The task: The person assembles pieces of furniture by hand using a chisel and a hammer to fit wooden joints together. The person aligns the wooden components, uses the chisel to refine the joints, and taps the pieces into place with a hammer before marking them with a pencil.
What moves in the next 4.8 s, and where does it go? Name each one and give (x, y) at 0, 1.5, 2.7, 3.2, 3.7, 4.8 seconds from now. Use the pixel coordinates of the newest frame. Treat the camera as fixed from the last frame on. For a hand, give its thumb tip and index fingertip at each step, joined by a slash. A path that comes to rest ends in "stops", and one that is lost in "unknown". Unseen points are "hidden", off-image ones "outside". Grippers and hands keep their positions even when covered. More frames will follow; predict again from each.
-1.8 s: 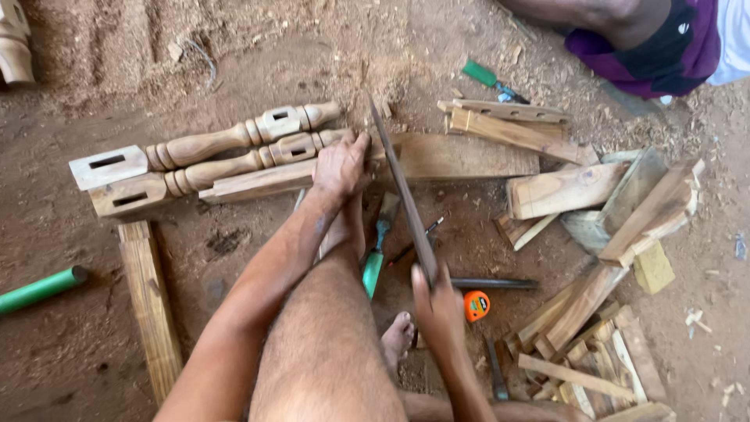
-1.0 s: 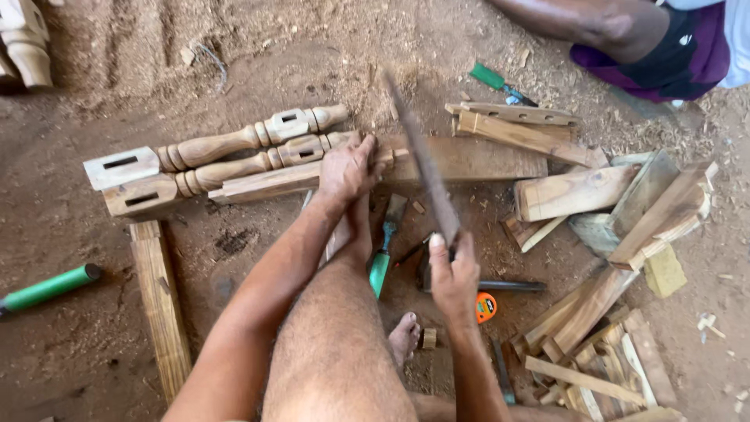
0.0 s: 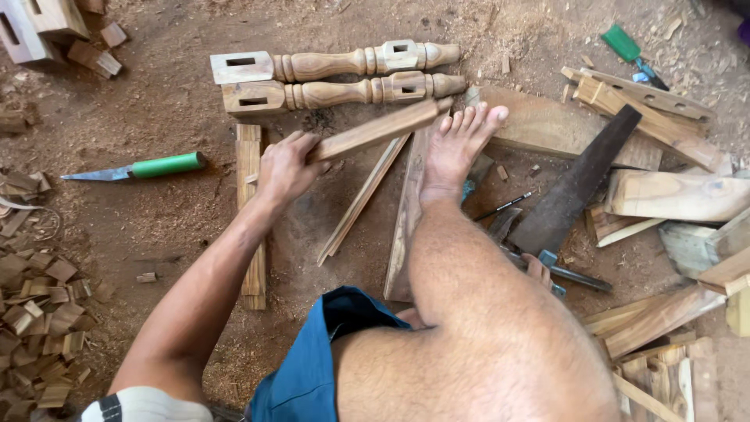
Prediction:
hand saw with blue handle: (572, 193) (557, 222) stops
wooden rail with tenon ends: (357, 137) (321, 178) (311, 167) (290, 180) (298, 178) (324, 168)
narrow chisel with long green handle: (141, 170) (141, 170) (141, 170) (141, 170) (141, 170) (132, 88)
adze-like hammer with dark handle: (516, 253) (516, 253) (516, 253) (516, 253) (480, 268) outside
left hand: (332, 167)/(321, 142) (350, 225)/(339, 228) (291, 171)/(311, 147) (273, 184)/(288, 155) (280, 178)/(291, 154) (174, 70)/(154, 45)
right hand: (499, 122)/(494, 105) (512, 336)/(522, 325) (559, 340)/(572, 317) (581, 336)/(595, 306) (497, 270)/(502, 259) (672, 349)/(689, 333)

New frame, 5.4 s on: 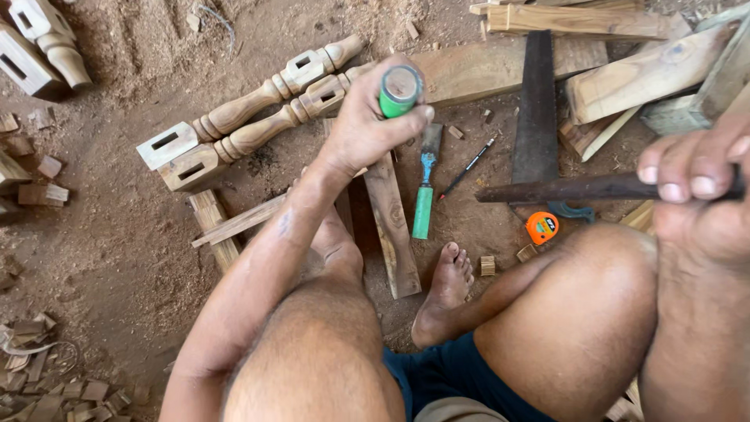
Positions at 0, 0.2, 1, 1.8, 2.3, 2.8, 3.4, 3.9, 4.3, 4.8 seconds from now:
narrow chisel with long green handle: (398, 91) (405, 90) (410, 133) (411, 118) (424, 149) (419, 156) (418, 160) (409, 135) (428, 147) (428, 148)
adze-like hammer with dark handle: (639, 185) (629, 188) (608, 188) (666, 144) (583, 153) (609, 160) (621, 160) (601, 128) (609, 97) (615, 95)
left hand: (430, 118)/(418, 101) (430, 122)/(422, 91) (427, 159)/(431, 135) (422, 148)/(429, 131) (432, 174)/(442, 152) (429, 178)/(439, 156) (423, 181)/(429, 162) (425, 159)/(424, 142) (434, 170)/(440, 151) (434, 172)/(440, 154)
right hand: outside/(719, 189) (735, 147)/(711, 186) (710, 128)/(694, 189) (579, 152)/(601, 157) (478, 174)/(486, 144) (491, 152)/(495, 125) (474, 168)/(470, 134) (489, 150)/(503, 121) (517, 128)/(533, 139) (523, 126)/(535, 138)

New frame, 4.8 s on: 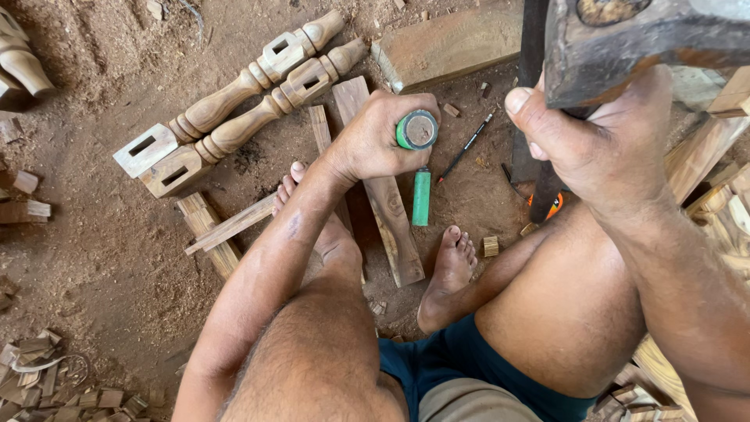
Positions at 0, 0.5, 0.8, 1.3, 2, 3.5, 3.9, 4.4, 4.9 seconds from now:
narrow chisel with long green handle: (416, 130) (416, 127) (416, 130) (422, 135) (392, 139) (399, 100) (401, 102) (406, 114) (385, 128)
adze-like hammer with dark handle: (627, 47) (612, 52) (608, 56) (601, 56) (564, 139) (579, 78) (591, 76) (582, 84) (462, 108)
left hand: (427, 151)/(431, 131) (427, 151)/(431, 129) (427, 153)/(431, 131) (430, 154)/(439, 129) (413, 161)/(429, 120) (420, 123)/(418, 100) (420, 127)/(419, 106) (418, 141)/(423, 115) (416, 150)/(424, 114)
right hand: (521, 96)/(535, 109) (499, 111)/(523, 98) (498, 116)/(520, 106) (492, 119)/(508, 103) (508, 80)/(482, 84) (495, 142)/(498, 97) (496, 135)/(500, 87) (483, 133)/(492, 102) (460, 131)/(455, 125)

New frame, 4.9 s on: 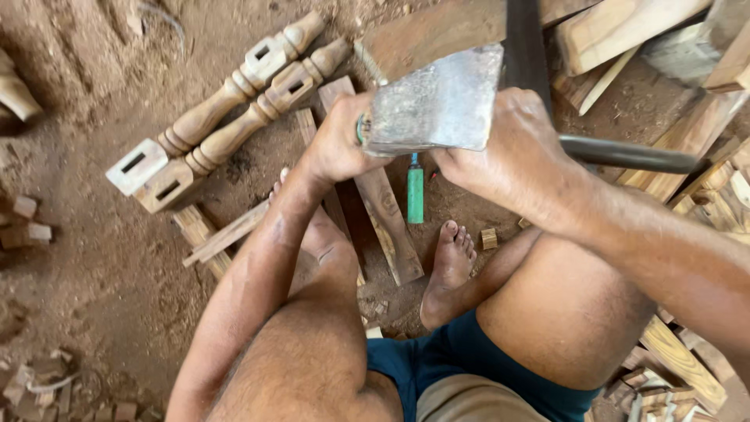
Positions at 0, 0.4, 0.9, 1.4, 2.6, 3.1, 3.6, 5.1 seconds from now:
narrow chisel with long green handle: (363, 131) (364, 127) (382, 94) (363, 136) hidden (441, 80) (442, 89) (444, 98)
adze-like hammer with dark handle: (436, 105) (431, 121) (528, 68) (576, 89) (423, 125) (562, 44) (573, 150) (484, 56)
left hand: (396, 150)/(402, 113) (397, 140)/(392, 95) (402, 120)/(402, 102) (386, 154)/(383, 137) (397, 156)/(406, 117) (444, 105)/(449, 75) (442, 111)/(448, 84) (439, 122)/(451, 101)
right hand: (436, 129)/(430, 123) (454, 125)/(452, 117) (477, 130)/(478, 92) (487, 135)/(494, 108) (440, 133)/(446, 120) (514, 63)/(535, 71) (536, 52)/(541, 51) (498, 106)/(508, 71)

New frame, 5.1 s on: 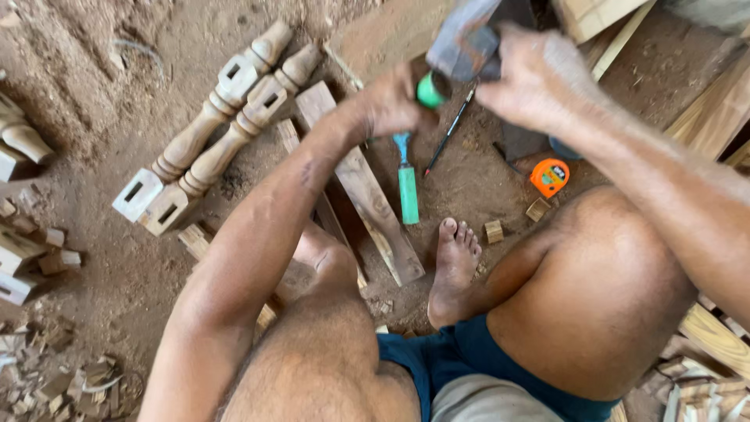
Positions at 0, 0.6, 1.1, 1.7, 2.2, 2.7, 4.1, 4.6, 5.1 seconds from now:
wooden rail with tenon ends: (207, 262) (207, 262) (207, 262) (207, 262) (207, 262) (251, 284) (317, 196) (304, 186) (237, 231)
narrow chisel with long green handle: (431, 90) (349, 115) (350, 140) (275, 76) (270, 115) (343, 55) outside outside (376, 74)
adze-like hammer with dark handle: (469, 41) (453, 30) (496, 35) (474, 121) (503, 77) (495, 5) outside (567, 58) outside
left hand: (427, 117)/(440, 93) (371, 137)/(366, 114) (373, 158)/(372, 139) (320, 73)/(300, 67) (331, 100)/(288, 78) (386, 179)/(334, 118) (259, 218)/(283, 216) (251, 203)/(276, 197) (291, 139)/(264, 21)
right hand: (489, 95)/(499, 54) (471, 68)/(486, 24) (425, 95)/(440, 78) (399, 109)/(398, 86) (371, 167)/(369, 101) (378, 142)/(381, 57) outside outside (389, 100)/(393, 60)

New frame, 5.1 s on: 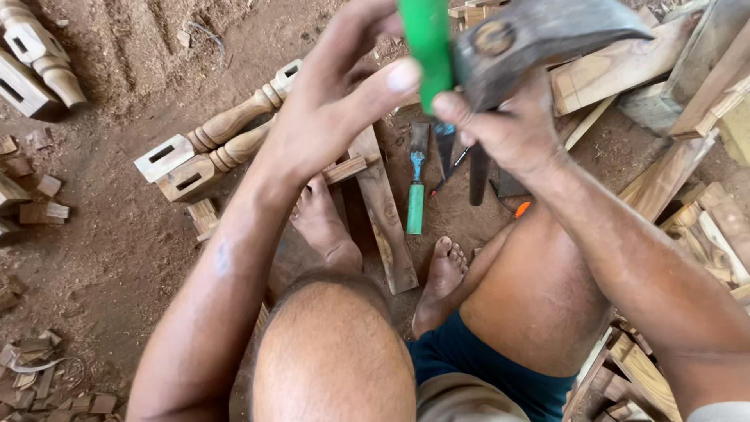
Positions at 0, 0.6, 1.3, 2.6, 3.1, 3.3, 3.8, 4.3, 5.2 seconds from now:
narrow chisel with long green handle: (435, 76) (405, 110) (405, 119) (410, 121) (391, 101) (392, 104) (398, 125) (398, 120) (400, 128)
adze-like hammer with dark handle: (533, 41) (585, 32) (596, 37) (586, 39) (559, 42) (522, 44) (465, 94) (505, 90) (628, 69)
left hand: (400, 80)/(389, 9) (434, 129)/(425, 107) (429, 136)/(424, 115) (428, 137)/(425, 117) (412, 120)/(405, 104) (413, 122)/(408, 106) (422, 135)/(426, 110) (421, 142)/(429, 102) (417, 141)/(416, 122)
right hand: (443, 93)/(445, 72) (505, 62)/(525, 56) (531, 51)/(548, 56) (517, 52)/(537, 59) (486, 84)/(503, 99) (468, 91)/(492, 66) (428, 129)/(430, 101) (439, 131)/(443, 96) (495, 134)/(502, 107)

